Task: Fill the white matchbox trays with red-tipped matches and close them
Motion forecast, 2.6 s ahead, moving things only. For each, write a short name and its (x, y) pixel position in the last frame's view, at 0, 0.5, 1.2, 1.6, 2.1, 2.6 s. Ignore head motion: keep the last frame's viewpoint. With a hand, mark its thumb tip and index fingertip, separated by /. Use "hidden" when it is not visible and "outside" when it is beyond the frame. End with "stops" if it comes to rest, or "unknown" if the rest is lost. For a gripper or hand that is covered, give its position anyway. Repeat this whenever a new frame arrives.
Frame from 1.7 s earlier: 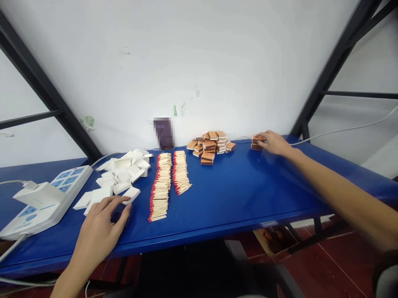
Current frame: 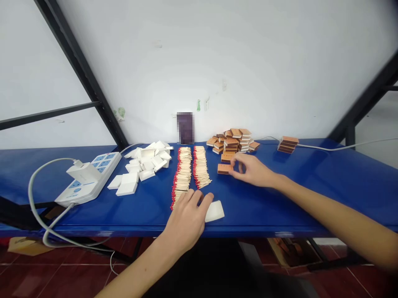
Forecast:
left hand: (198, 204)/(211, 194) (202, 239)/(197, 259) (198, 229)/(196, 238) (203, 221)/(207, 213) (206, 222)/(204, 207) (205, 226)/(205, 209)
right hand: (231, 170)/(234, 166) (211, 182)/(215, 180) (204, 186)/(204, 178) (205, 187)/(207, 185) stops

